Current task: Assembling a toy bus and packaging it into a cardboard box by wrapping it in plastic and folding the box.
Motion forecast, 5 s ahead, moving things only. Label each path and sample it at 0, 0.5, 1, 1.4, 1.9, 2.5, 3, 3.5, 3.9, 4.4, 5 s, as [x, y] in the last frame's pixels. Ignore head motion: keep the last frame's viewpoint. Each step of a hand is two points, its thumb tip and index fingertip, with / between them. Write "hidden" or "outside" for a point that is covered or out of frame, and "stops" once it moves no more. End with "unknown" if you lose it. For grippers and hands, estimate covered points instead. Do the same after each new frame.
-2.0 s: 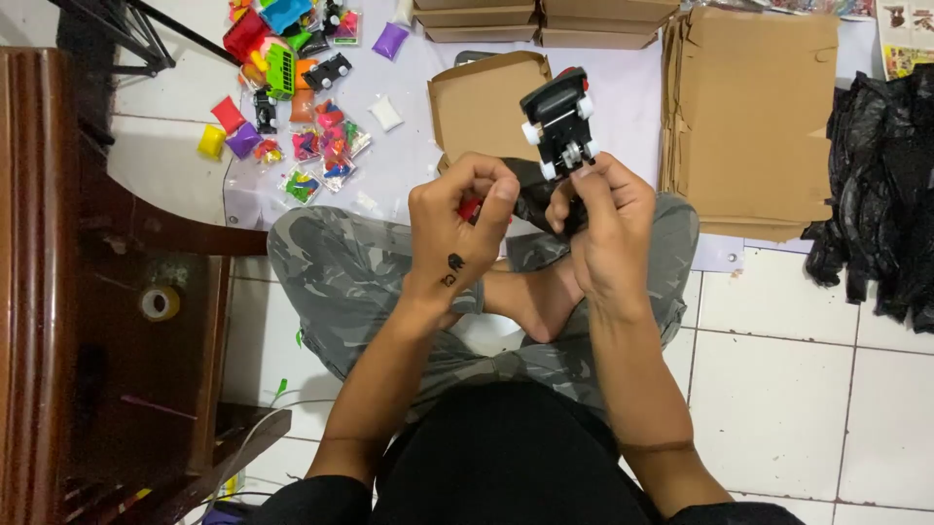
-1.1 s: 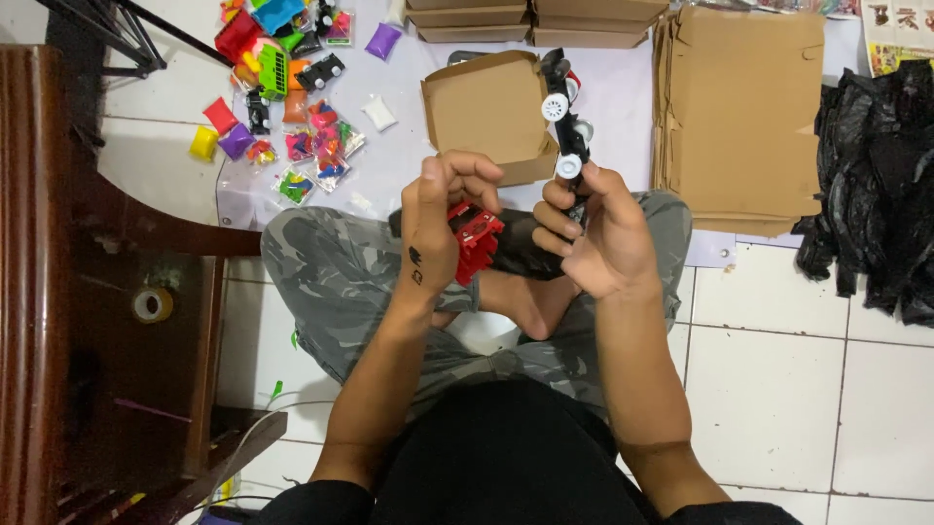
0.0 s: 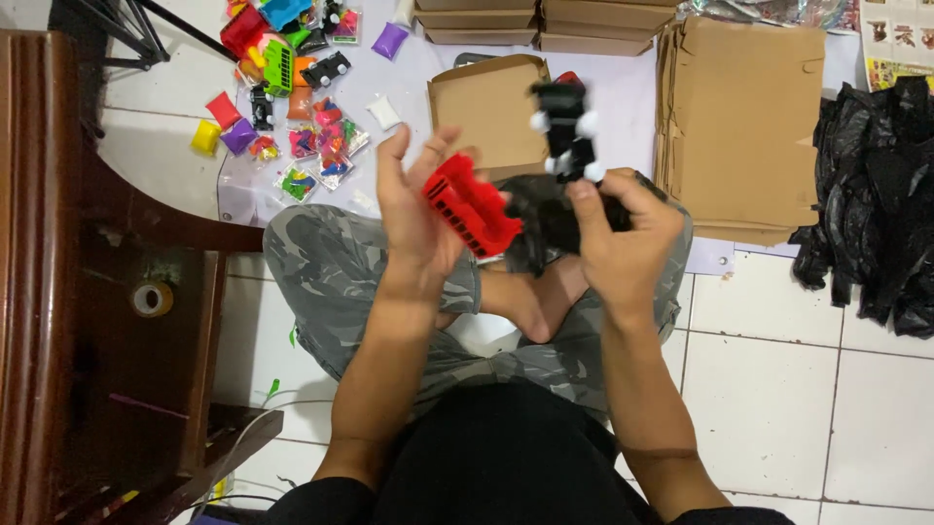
red toy bus body: [471, 206] [490, 175] [492, 181] [509, 179] [508, 178] [512, 203] [509, 198] [526, 208] [545, 211] [535, 199] [540, 200]
black toy chassis with white wheels: [565, 130] [578, 139] [598, 153] [547, 172] [541, 174] [545, 194] [540, 191] [561, 195] [587, 192] [577, 191] [578, 193]
black plastic bag: [552, 216] [570, 202] [562, 208] [602, 227] [612, 215] [607, 205] [612, 210] [598, 230] [613, 231] [611, 227] [617, 220]
left hand: [394, 128]/[450, 125] [476, 169]/[460, 99] [477, 153]/[468, 115] [527, 184]/[502, 109] [541, 205]/[508, 123] [566, 233]/[528, 156] [536, 229]/[521, 151] [568, 238]/[529, 153] [583, 251]/[548, 158] [565, 228]/[547, 144] [574, 239]/[551, 155]
right hand: [576, 179]/[576, 188] [600, 189]/[612, 183] [606, 185]/[618, 187] [564, 205]/[577, 206] [533, 230]/[542, 172] [545, 229]/[548, 193] [548, 232]/[547, 195] [561, 234]/[570, 184] [579, 240]/[599, 187] [562, 252]/[581, 181] [569, 238]/[577, 185]

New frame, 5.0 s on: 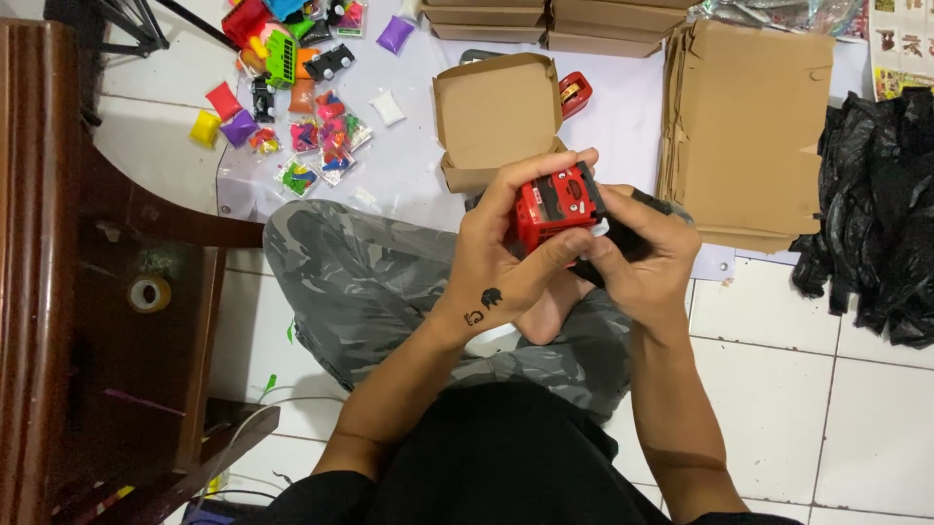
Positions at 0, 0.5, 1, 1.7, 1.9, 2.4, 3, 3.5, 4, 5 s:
red toy bus body: [555, 204] [553, 203] [550, 212] [507, 205] [530, 213] [558, 218] [561, 222] [556, 201] [550, 204] [522, 172]
black toy chassis with white wheels: [594, 198] [592, 196] [587, 207] [514, 165] [537, 172] [565, 187] [566, 197] [563, 174] [557, 171] [518, 200]
black plastic bag: [630, 226] [657, 219] [659, 199] [665, 230] [679, 216] [664, 194] [642, 197] [623, 204] [655, 193] [581, 207]
left hand: [592, 245]/[570, 160] [590, 239]/[569, 159] [585, 248]/[569, 169] [466, 153]/[518, 120] [484, 159]/[539, 135] [543, 245]/[559, 174] [566, 249]/[565, 183] [569, 240]/[549, 145] [512, 231]/[497, 112] [532, 232]/[485, 135]
right hand: [581, 243]/[590, 189] [580, 238]/[592, 194] [590, 256]/[597, 213] [527, 267]/[561, 195] [542, 238]/[563, 189] [549, 248]/[572, 192] [538, 237]/[579, 194] [522, 225]/[563, 168] [538, 213]/[569, 172] [538, 202]/[552, 147]

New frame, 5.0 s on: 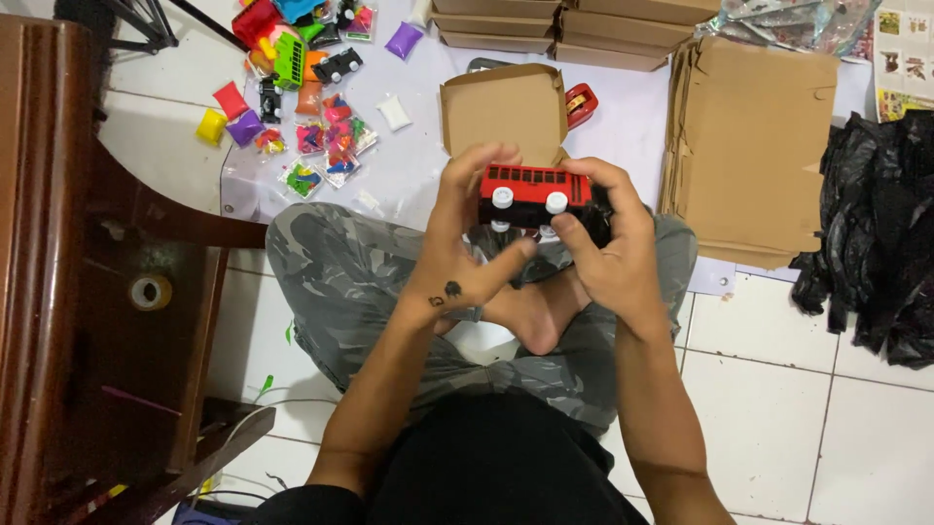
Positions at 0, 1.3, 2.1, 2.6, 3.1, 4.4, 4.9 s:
red toy bus body: [534, 185] [559, 225] [565, 254] [570, 263] [574, 240] [504, 151] [570, 164]
black toy chassis with white wheels: [528, 213] [553, 254] [550, 283] [551, 300] [554, 276] [534, 138] hidden
black plastic bag: [591, 222] [512, 255] [535, 300] [658, 226] [652, 186] [601, 192] [563, 168]
left hand: [542, 244]/[498, 148] [566, 269]/[546, 171] [539, 291]/[553, 199] [532, 289]/[538, 206] [554, 282]/[533, 166] [542, 169]/[550, 128] [563, 189]/[560, 137]
right hand: [548, 215]/[564, 160] [539, 261]/[573, 197] [554, 285]/[589, 257] [561, 298]/[600, 280] [559, 277]/[600, 257] [611, 160]/[595, 109] [619, 144]/[597, 110]

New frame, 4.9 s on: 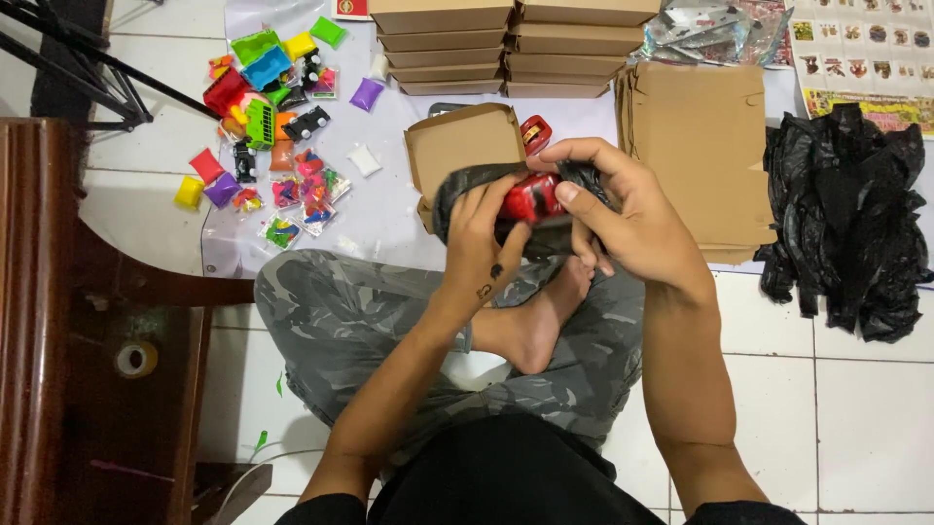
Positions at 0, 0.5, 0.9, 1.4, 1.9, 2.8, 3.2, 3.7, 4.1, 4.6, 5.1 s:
red toy bus body: [533, 198] [504, 195] [516, 213] hidden hidden hidden hidden hidden hidden hidden hidden
black plastic bag: [525, 204] [542, 186] [548, 194] [509, 207] [545, 199] [514, 239] [520, 243] [505, 250] [540, 233] [530, 212] [512, 206]
left hand: [530, 222]/[520, 176] [514, 220]/[497, 167] [448, 259]/[491, 240] [427, 171]/[440, 161] [508, 215]/[528, 191] [502, 210]/[510, 186] [535, 257]/[530, 179] [483, 231]/[489, 228] [491, 210]/[538, 190] [501, 203]/[513, 152] [472, 188]/[503, 171]
right hand: [569, 181]/[546, 152] [598, 167]/[584, 139] [644, 155]/[642, 132] [591, 162]/[576, 162] [566, 183]/[607, 84] [504, 199]/[509, 213] [513, 202]/[521, 219] [550, 270]/[544, 227] [546, 216]/[509, 174] [544, 203]/[511, 173] [526, 210]/[556, 166]

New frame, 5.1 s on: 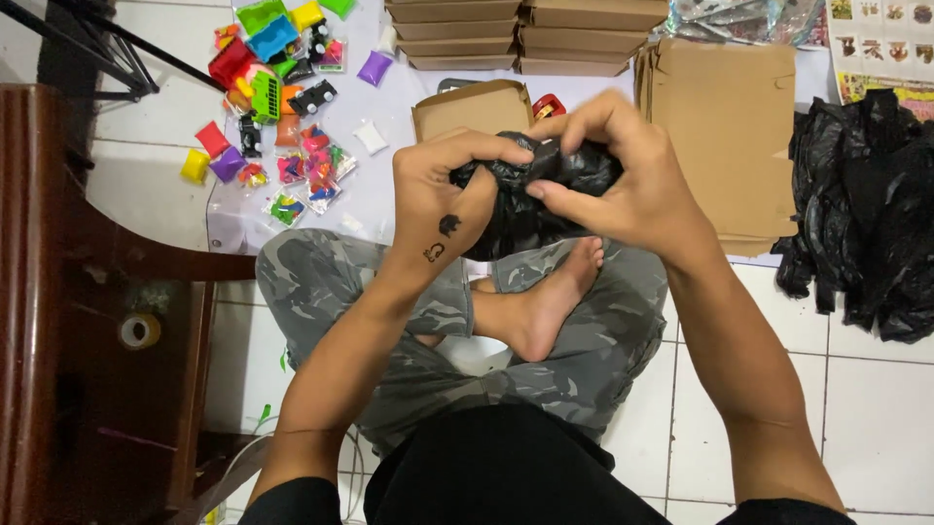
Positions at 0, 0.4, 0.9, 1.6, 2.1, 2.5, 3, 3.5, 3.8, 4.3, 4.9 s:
black plastic bag: [528, 193] [540, 174] [540, 188] [568, 149] [544, 153] [497, 150] [486, 169] [515, 183] [495, 212] [395, 219] [370, 170]
open cardboard box: [471, 117] [471, 117] [471, 117] [471, 117] [474, 163] [457, 152] [463, 152] [502, 161] [438, 212] [343, 145] [284, 20]
left hand: [487, 173]/[520, 156] [526, 220]/[552, 156] [511, 186]/[540, 152] [465, 193]/[459, 228] [484, 197]/[474, 195] [493, 206]/[496, 185] [494, 221]/[480, 174] [505, 237]/[484, 192] [419, 228]/[396, 171] [309, 189]/[294, 183] [295, 154]/[290, 149]
right hand: [543, 197]/[577, 153] [582, 163]/[544, 145] [546, 193]/[529, 91] [597, 146]/[590, 164] [579, 148]/[554, 151] [506, 181]/[490, 126] [524, 187]/[500, 152] [557, 186]/[590, 146] [549, 189]/[579, 152] [531, 180]/[517, 179] [488, 104]/[486, 99]

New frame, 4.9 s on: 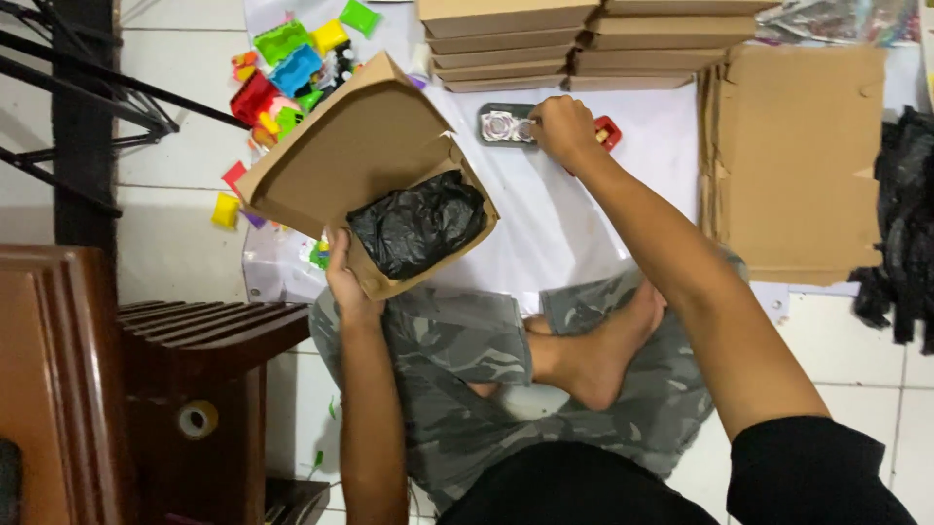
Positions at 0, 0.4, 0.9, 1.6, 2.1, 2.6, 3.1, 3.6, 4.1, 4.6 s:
black plastic bag: [417, 223] [435, 227] [434, 227] [430, 230] [430, 235] [467, 270] [563, 280] [593, 293] [609, 290] [612, 301]
open cardboard box: [379, 178] [385, 163] [375, 174] [366, 181] [376, 195] [456, 299] [657, 424] [728, 444] [761, 459] [858, 518]
small logo sticker: hidden hidden hidden hidden hidden [623, 172] [650, 282] [608, 299] [593, 285] [597, 292]
left hand: [340, 219]/[330, 206] [354, 225]/[346, 208] [355, 225]/[343, 212] [352, 226]/[340, 220] [354, 235]/[345, 220] [391, 262]/[375, 241] [480, 261]/[456, 229] [503, 261]/[496, 226] [501, 263]/[482, 227] [528, 280]/[484, 225]
right hand: [535, 129]/[532, 122] [525, 140]/[530, 125] [525, 139]/[523, 126] [524, 140]/[523, 127] [525, 137]/[523, 136] [635, 172]/[619, 147] [665, 276]/[657, 252] [621, 298]/[611, 271] [794, 238]/[885, 172] [713, 195]/[711, 175]

